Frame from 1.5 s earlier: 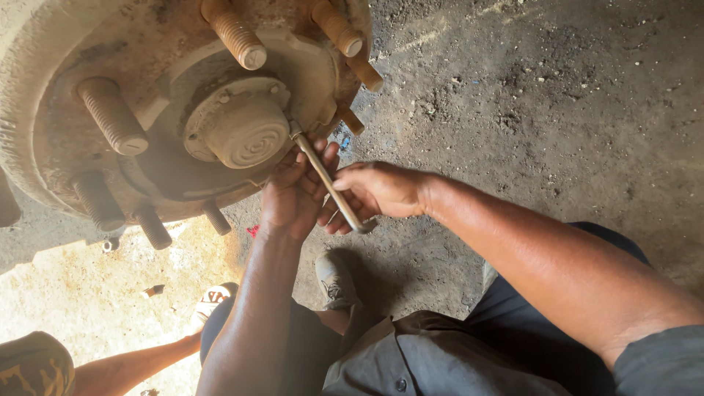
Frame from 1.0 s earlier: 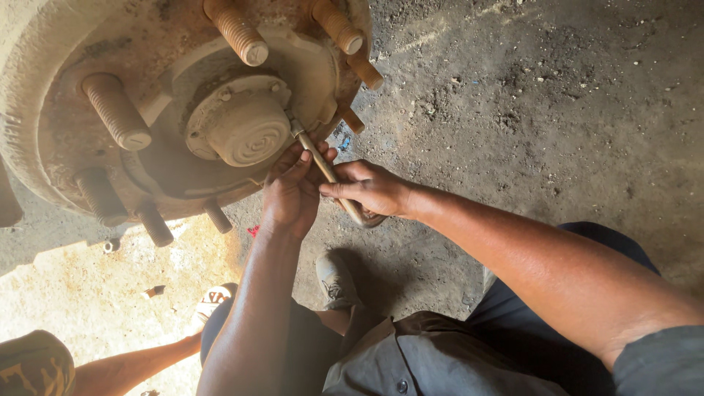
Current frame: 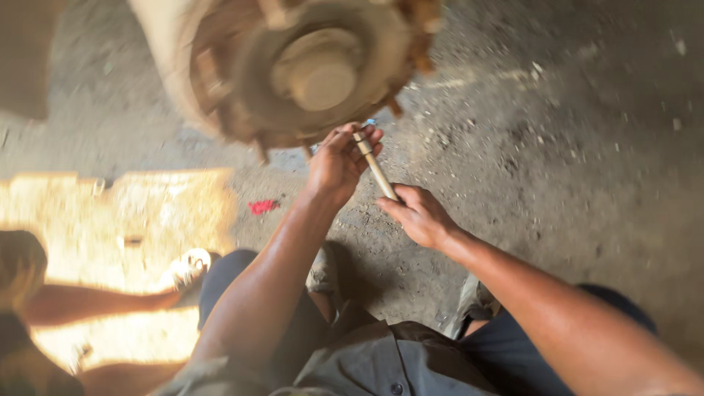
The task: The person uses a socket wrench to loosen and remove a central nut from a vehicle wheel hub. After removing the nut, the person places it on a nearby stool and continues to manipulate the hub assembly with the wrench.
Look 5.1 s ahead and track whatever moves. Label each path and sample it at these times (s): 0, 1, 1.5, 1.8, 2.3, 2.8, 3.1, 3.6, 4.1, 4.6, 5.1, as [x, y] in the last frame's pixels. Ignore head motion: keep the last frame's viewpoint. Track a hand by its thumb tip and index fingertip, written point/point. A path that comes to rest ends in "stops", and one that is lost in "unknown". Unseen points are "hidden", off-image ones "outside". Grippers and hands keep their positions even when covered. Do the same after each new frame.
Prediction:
L-shaped metal socket wrench: [375, 168] [436, 220] [449, 245] [410, 223] [402, 175] [405, 101] [387, 95] [408, 103] stops
left hand: [344, 125]/[354, 123] outside outside outside [347, 196]/[354, 180] [404, 102]/[407, 99] [400, 103]/[406, 113] [397, 89]/[407, 80] [387, 84]/[411, 77] [391, 75]/[401, 86] [394, 72]/[405, 79]
right hand: [380, 201]/[388, 210] [403, 208]/[417, 216] [407, 222]/[408, 229] [404, 233]/[400, 228] [417, 199]/[401, 183] [421, 112]/[409, 114] [384, 136]/[396, 115] [433, 104]/[414, 109] [424, 114]/[408, 120] [417, 102]/[396, 119] [418, 99]/[398, 113]

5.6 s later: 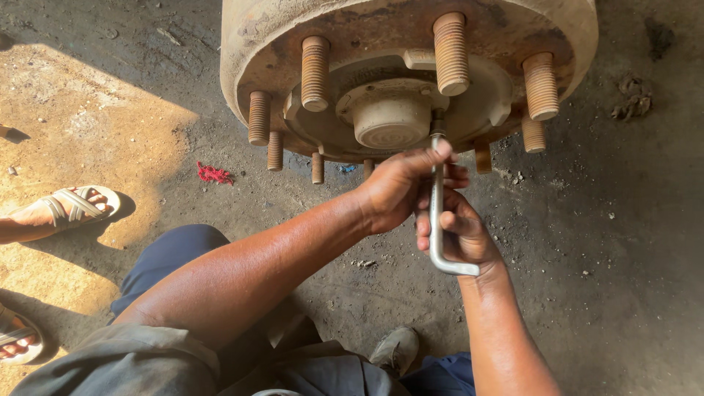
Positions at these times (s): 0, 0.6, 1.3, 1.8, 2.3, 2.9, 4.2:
L-shaped metal socket wrench: [437, 200] [440, 199] [433, 201] [431, 201] [439, 216] [333, 219] [363, 251]
small hub cap bolt: [438, 113] [438, 114] [435, 117] [435, 116] hidden hidden [399, 267]
left hand: [438, 147]/[456, 164] [436, 146]/[453, 163] [436, 157]/[450, 165] [436, 153]/[449, 165] [430, 162]/[450, 175] [348, 186]/[352, 212] [387, 273]/[390, 255]
right hand: [447, 212]/[421, 200] [454, 218]/[428, 215] [458, 211]/[423, 204] [437, 215]/[418, 202] [440, 239]/[424, 240] [421, 193]/[417, 191] [409, 271]/[398, 268]

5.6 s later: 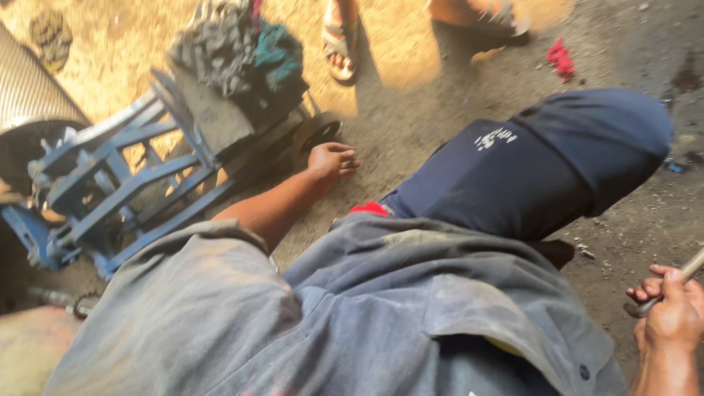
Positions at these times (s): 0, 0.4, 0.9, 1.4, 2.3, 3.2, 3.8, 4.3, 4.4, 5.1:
L-shaped metal socket wrench: [676, 280] [648, 276] [620, 308] [695, 309] outside outside outside outside outside outside
left hand: [352, 151]/[351, 149] [288, 127]/[283, 122] [248, 112]/[245, 108] [226, 91]/[224, 90] outside outside outside outside outside outside
right hand: [672, 273]/[654, 277] [648, 263]/[631, 270] [636, 270]/[620, 275] unknown

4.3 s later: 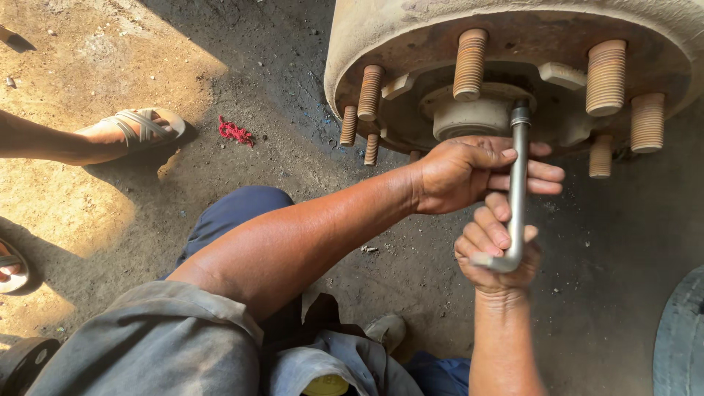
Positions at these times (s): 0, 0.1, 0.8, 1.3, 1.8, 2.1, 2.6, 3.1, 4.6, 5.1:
L-shaped metal socket wrench: [517, 192] [515, 194] [495, 188] [501, 188] [507, 189] [497, 189] [490, 189] [489, 187] hidden hidden
left hand: [513, 144]/[543, 152] [517, 146]/[533, 156] [515, 154]/[519, 163] [514, 148]/[520, 163] [514, 144]/[528, 164] [510, 145]/[532, 156] [511, 145]/[529, 158] [509, 150]/[520, 161] outside outside
right hand: [534, 233]/[499, 220] [538, 232]/[501, 224] [523, 214]/[480, 205] [526, 216]/[487, 213] [527, 218]/[488, 208] [524, 210]/[475, 186] [518, 208]/[476, 193] [511, 201]/[477, 196] unknown

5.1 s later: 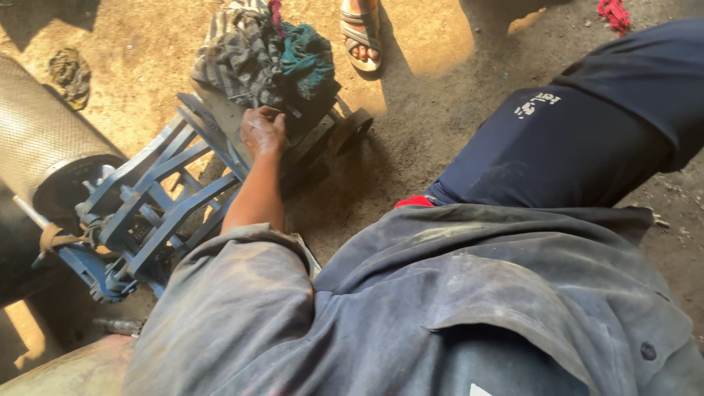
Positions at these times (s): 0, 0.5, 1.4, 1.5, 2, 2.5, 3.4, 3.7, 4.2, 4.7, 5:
round metal hub cap: outside outside outside outside outside outside outside outside outside outside [667, 261]
left hand: [282, 117]/[277, 115] [319, 105]/[313, 101] outside outside outside outside outside outside outside outside [666, 186]/[676, 164]

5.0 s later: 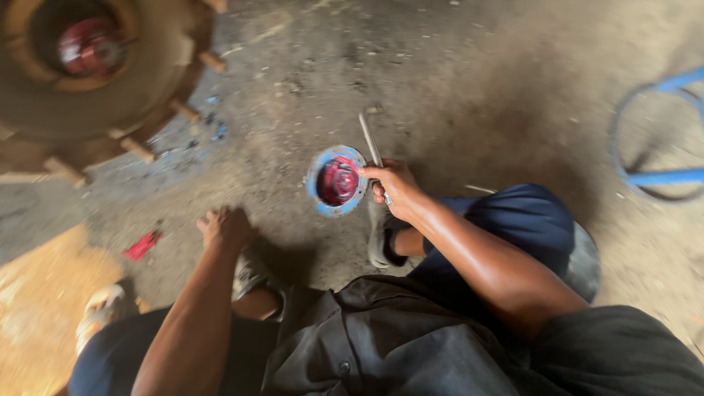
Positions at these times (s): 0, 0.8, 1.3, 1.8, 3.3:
L-shaped metal socket wrench: [374, 154] [424, 163] [409, 151] stops
round metal hub cap: [337, 180] [461, 137] stops
left hand: [268, 212]/[253, 199] [311, 214]/[299, 196] [304, 211]/[292, 183] [184, 332]/[175, 326] [288, 352]/[283, 327]
right hand: [362, 173]/[369, 173] [412, 169]/[413, 175] [505, 109]/[463, 115] [557, 269]/[529, 274] [475, 296]/[473, 280]

